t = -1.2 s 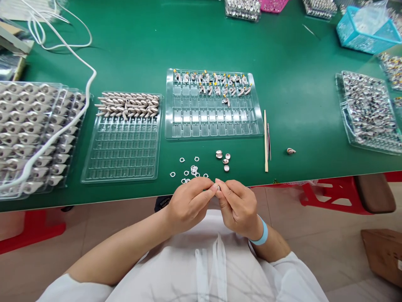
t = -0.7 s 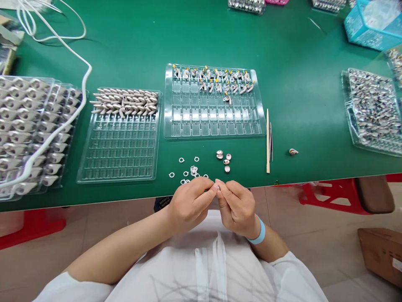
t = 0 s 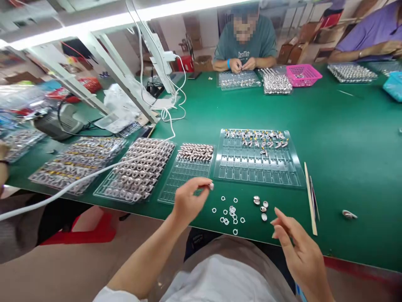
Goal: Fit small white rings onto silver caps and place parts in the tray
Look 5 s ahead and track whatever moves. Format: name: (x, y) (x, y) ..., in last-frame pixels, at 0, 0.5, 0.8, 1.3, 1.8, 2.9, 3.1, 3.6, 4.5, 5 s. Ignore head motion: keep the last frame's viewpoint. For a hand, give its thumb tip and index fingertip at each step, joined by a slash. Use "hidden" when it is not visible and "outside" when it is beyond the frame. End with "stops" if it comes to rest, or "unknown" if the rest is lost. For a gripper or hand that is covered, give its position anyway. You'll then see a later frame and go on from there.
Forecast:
silver earbud shell with white ring: (211, 185) (177, 156) (177, 159) (180, 159) hidden hidden hidden hidden hidden hidden
silver earbud part with yellow tab: (245, 143) (245, 143) (245, 143) (245, 143) (245, 143) hidden hidden (251, 144) (267, 232) (260, 232)
left hand: (209, 186)/(213, 186) (178, 157)/(177, 157) (177, 160)/(177, 160) (183, 160)/(181, 159) (244, 142)/(242, 139) (248, 144)/(245, 140) (246, 146)/(243, 142) (251, 141)/(247, 138) (254, 233)/(258, 221) (256, 232)/(260, 230)
right hand: (279, 230)/(275, 211) (277, 227)/(272, 214) (275, 229)/(270, 216) (276, 229)/(268, 218) (276, 229)/(268, 217) (271, 228)/(265, 218) (271, 228)/(265, 218) (270, 228)/(264, 216) (269, 236)/(263, 228) (264, 237)/(259, 226)

